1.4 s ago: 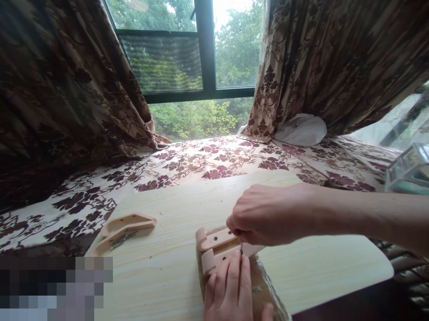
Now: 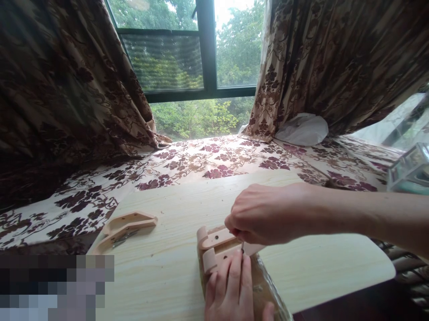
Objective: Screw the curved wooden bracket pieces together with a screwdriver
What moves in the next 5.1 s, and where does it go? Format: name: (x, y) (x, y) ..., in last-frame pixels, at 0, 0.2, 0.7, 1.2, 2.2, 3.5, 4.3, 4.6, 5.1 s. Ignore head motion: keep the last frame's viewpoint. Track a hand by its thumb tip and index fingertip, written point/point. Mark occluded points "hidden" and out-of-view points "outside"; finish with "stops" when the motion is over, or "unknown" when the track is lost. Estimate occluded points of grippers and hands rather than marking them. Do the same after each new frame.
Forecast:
small black-handled screwdriver: (243, 243) (242, 241) (241, 235) (244, 232) (242, 236) (242, 246) (242, 238) (243, 236) (244, 233)

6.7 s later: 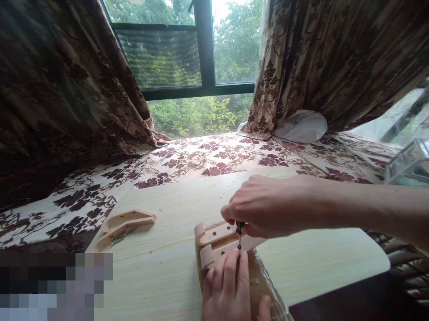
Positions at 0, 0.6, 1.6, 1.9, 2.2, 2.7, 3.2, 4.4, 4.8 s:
small black-handled screwdriver: (239, 227) (238, 230) (240, 228) (239, 238) (239, 236) (240, 231) (238, 233) (241, 238) (239, 232)
right hand: (246, 222)/(246, 225) (246, 224)/(245, 227) (245, 227)/(248, 229) (242, 226)/(248, 228) (250, 229)/(253, 234) (249, 227)/(253, 232) (247, 231)/(248, 235) (243, 228)/(252, 230) (245, 230)/(249, 232)

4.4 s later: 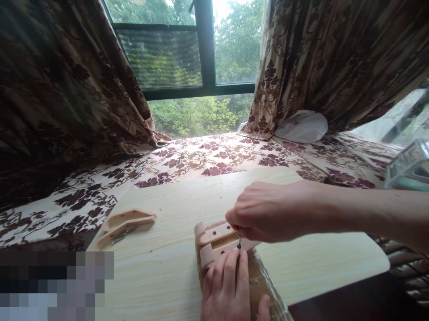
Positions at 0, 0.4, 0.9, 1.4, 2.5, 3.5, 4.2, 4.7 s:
small black-handled screwdriver: (240, 238) (238, 232) (238, 232) (239, 231) (238, 227) (239, 228) (239, 231) (236, 231)
right hand: (242, 228)/(251, 230) (244, 229)/(248, 231) (246, 226)/(246, 230) (245, 227)/(247, 232) (245, 222)/(242, 227) (248, 222)/(246, 227) (247, 226)/(249, 233) (246, 225)/(245, 231)

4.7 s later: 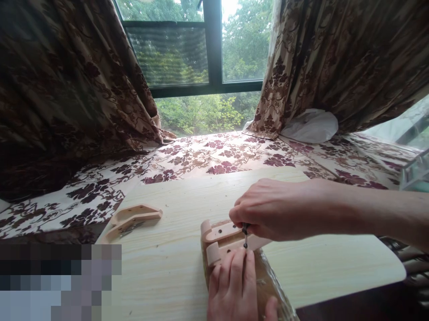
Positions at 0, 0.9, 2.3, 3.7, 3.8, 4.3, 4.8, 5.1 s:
left hand: (273, 292)/(252, 254) (270, 293)/(251, 254) (273, 293)/(252, 246) stops
right hand: (255, 223)/(254, 230) (253, 223)/(260, 231) (256, 222)/(257, 230) (257, 214)/(260, 221) (258, 214)/(262, 223) (256, 219)/(257, 224) (255, 218)/(257, 224) (254, 221)/(251, 223)

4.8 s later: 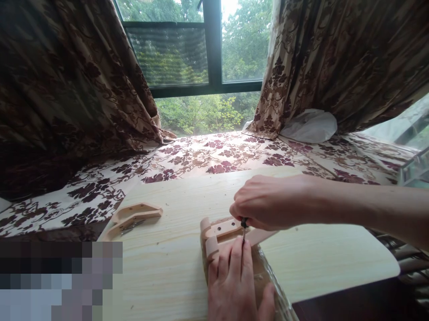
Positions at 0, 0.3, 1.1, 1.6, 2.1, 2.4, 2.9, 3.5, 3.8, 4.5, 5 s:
right hand: (252, 215)/(254, 220) (251, 217)/(249, 220) (248, 219)/(249, 223) (248, 221)/(249, 227) (248, 220)/(251, 221) (251, 216)/(252, 219) (254, 217)/(256, 223) (244, 228)/(248, 237) (251, 221)/(252, 226) (251, 219)/(256, 222) (252, 221)/(253, 222)

